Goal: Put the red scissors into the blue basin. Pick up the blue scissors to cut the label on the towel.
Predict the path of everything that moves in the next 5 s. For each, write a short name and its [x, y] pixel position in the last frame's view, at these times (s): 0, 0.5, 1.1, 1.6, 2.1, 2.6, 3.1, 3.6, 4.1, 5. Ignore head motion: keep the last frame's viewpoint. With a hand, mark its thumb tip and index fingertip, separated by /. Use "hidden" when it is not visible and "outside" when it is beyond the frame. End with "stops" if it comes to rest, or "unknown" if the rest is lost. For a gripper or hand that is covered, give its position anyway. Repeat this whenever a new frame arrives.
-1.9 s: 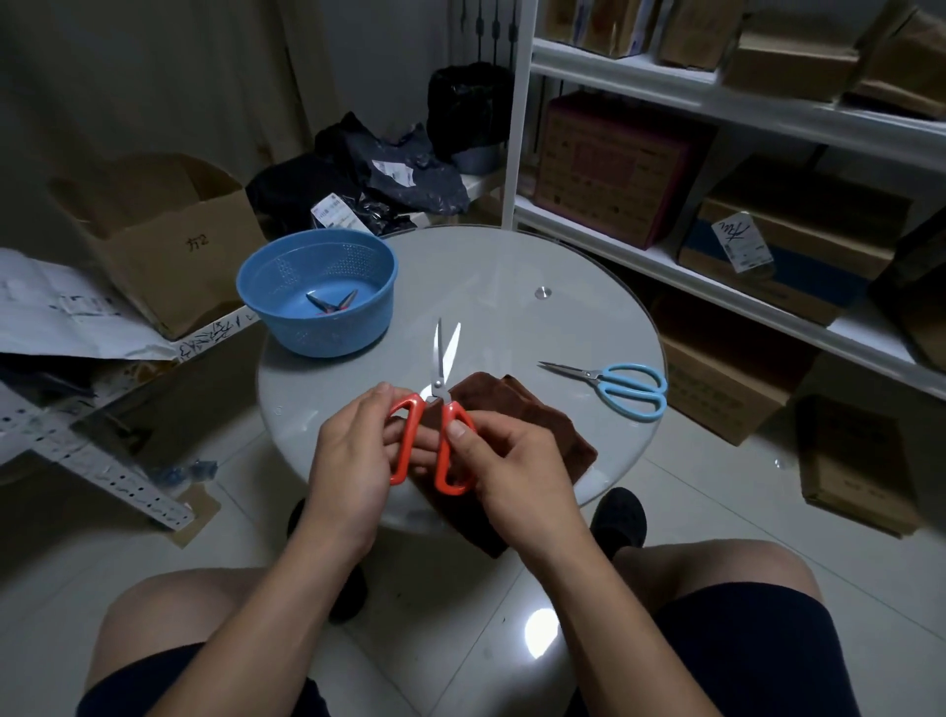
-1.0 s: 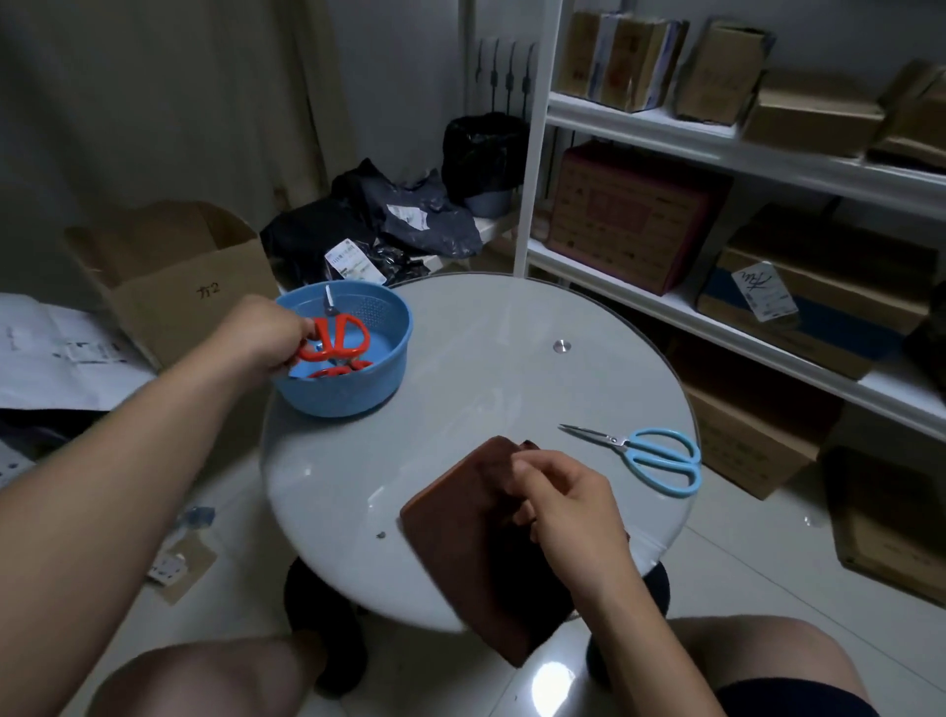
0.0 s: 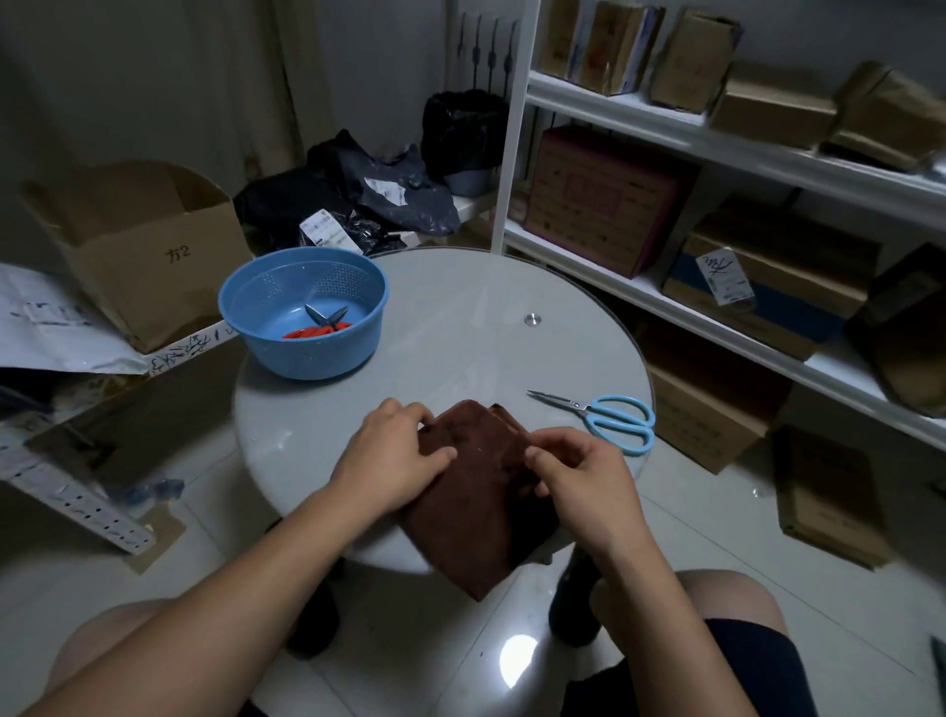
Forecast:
blue-handled scissors: [596, 415] [596, 415] [596, 415] [595, 411] [510, 478] [511, 511] [490, 532] [515, 549] [477, 595] [524, 520]
brown towel: [477, 492] [472, 490] [490, 456] [460, 475] [443, 462] [448, 482] [363, 417] [432, 457] [433, 464] [464, 450]
left hand: [454, 449]/[435, 427] [470, 457]/[451, 459] [494, 423]/[500, 416] [455, 444]/[467, 428] [427, 471]/[472, 437] [468, 495]/[471, 474] [335, 402]/[326, 385] [435, 467]/[448, 442] [445, 472]/[447, 459] [432, 521]/[476, 468]
right hand: [533, 450]/[525, 442] [540, 491]/[550, 478] [585, 471]/[598, 469] [619, 416]/[610, 413] [509, 515]/[524, 490] [501, 566]/[493, 559] [507, 564]/[496, 535] [592, 470]/[490, 540] [539, 496]/[434, 562] unknown

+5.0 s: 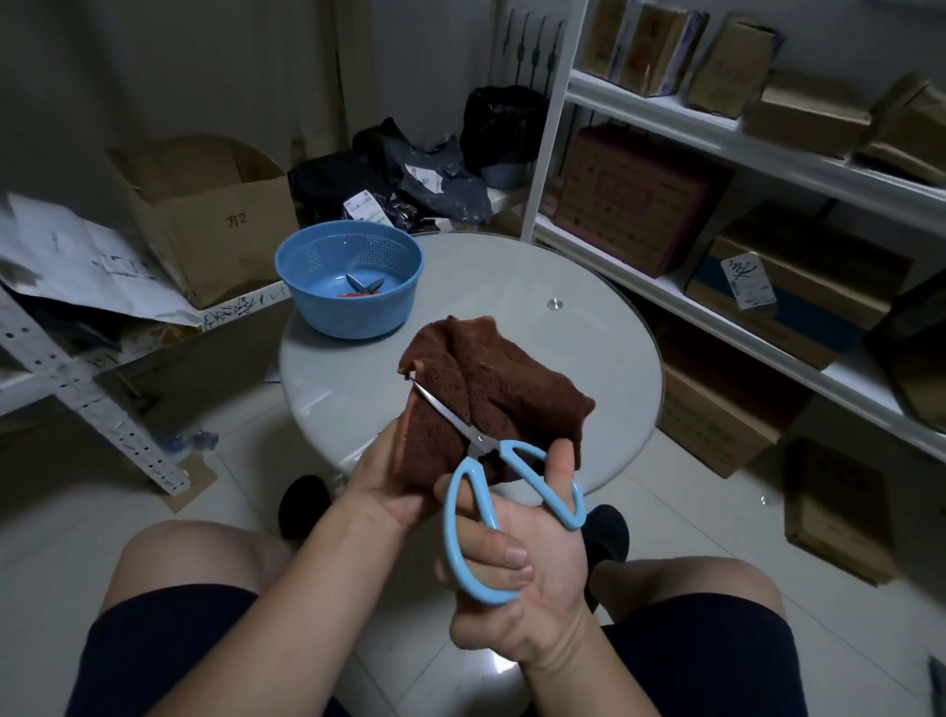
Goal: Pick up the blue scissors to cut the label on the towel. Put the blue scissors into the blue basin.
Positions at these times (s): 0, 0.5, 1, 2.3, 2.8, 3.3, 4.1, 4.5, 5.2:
brown towel: [485, 396] [365, 377] [391, 416] [375, 445] [380, 435] [385, 436] [385, 443] [388, 434] [389, 442]
left hand: [460, 421]/[496, 402] [300, 355]/[350, 332] [354, 376]/[388, 371] [319, 431]/[326, 404] [328, 405]/[328, 393] [295, 480]/[347, 438] [324, 458]/[338, 459] [330, 409]/[321, 409] [360, 459]/[333, 438]

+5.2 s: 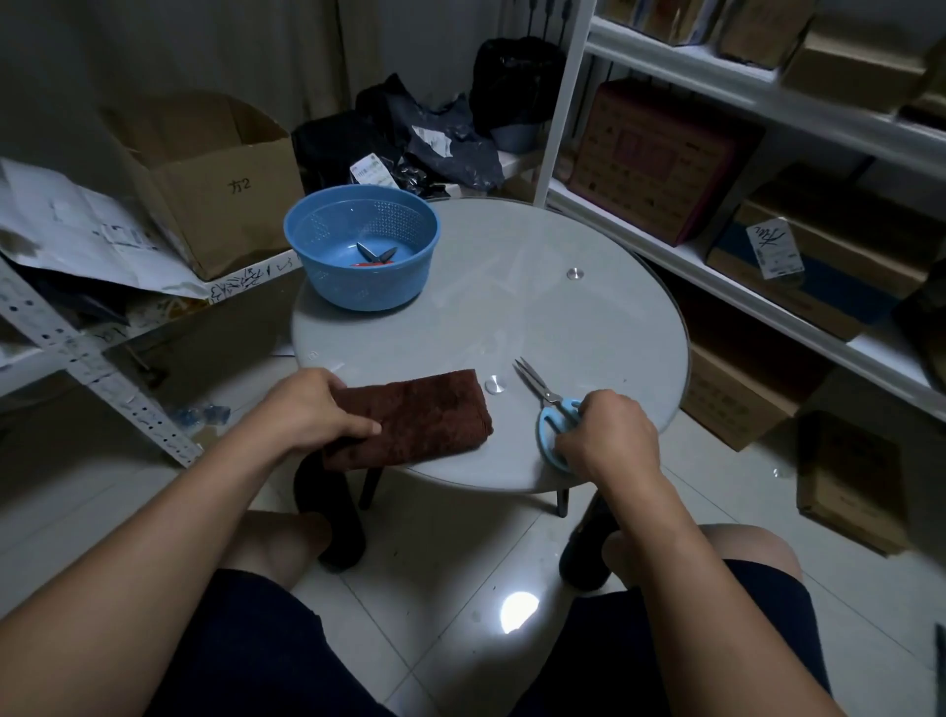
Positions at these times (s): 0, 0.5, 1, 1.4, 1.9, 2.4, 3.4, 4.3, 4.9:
blue-handled scissors: [557, 411] [448, 425] [453, 425] [443, 425] [513, 396] [487, 419] [515, 409] [527, 413] [527, 413]
brown towel: [409, 418] [399, 417] [435, 385] [434, 372] [413, 337] [444, 360] [353, 363] [354, 365] [389, 378]
left hand: [381, 436]/[352, 414] [377, 404]/[380, 396] [414, 431]/[422, 369] [422, 383]/[399, 364] [380, 326]/[392, 313] [435, 374]/[431, 354] [321, 369]/[338, 332] [306, 383]/[347, 336] [404, 417]/[400, 394]
right hand: [566, 436]/[580, 425] [451, 468]/[462, 441] [446, 460]/[471, 431] [432, 473]/[463, 432] [520, 390]/[485, 418] [518, 398]/[454, 467] [522, 414]/[535, 411] [384, 361]/[399, 404] [400, 377]/[410, 357]

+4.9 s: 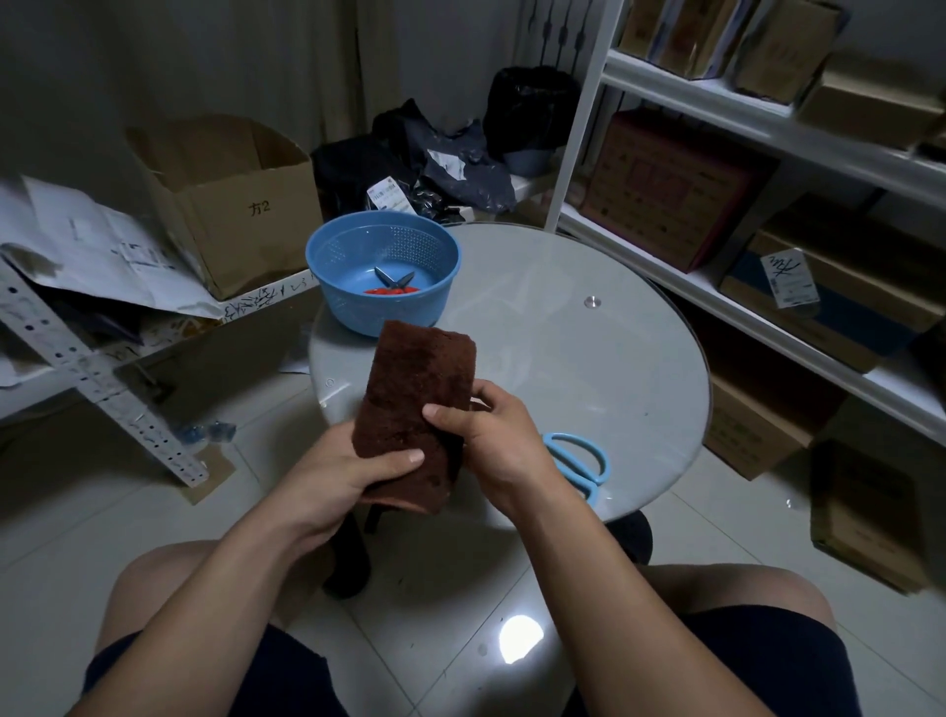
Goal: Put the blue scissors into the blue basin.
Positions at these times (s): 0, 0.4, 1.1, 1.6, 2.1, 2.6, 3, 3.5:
blue-handled scissors: [562, 455] [562, 455] [512, 409] [385, 257] [506, 338] stops
brown towel: [414, 414] [326, 393] [359, 400] [365, 372] [382, 386] [384, 382] [403, 378] [406, 388]
blue plastic basin: [384, 272] [384, 272] [384, 272] [384, 272] [394, 271] [496, 316] [495, 323] [512, 339]
left hand: [432, 457]/[424, 429] [310, 423]/[300, 393] [367, 420]/[362, 384] [371, 389]/[364, 358] [388, 399]/[384, 371] [388, 398]/[379, 363] [420, 387]/[353, 332] [405, 399]/[382, 339]
right hand: [425, 413]/[434, 390] [517, 416]/[530, 395] [520, 434]/[546, 439] [403, 261]/[419, 253] [419, 315]/[415, 314] [509, 359]/[498, 357] [522, 391]/[495, 370] [536, 401]/[515, 382]

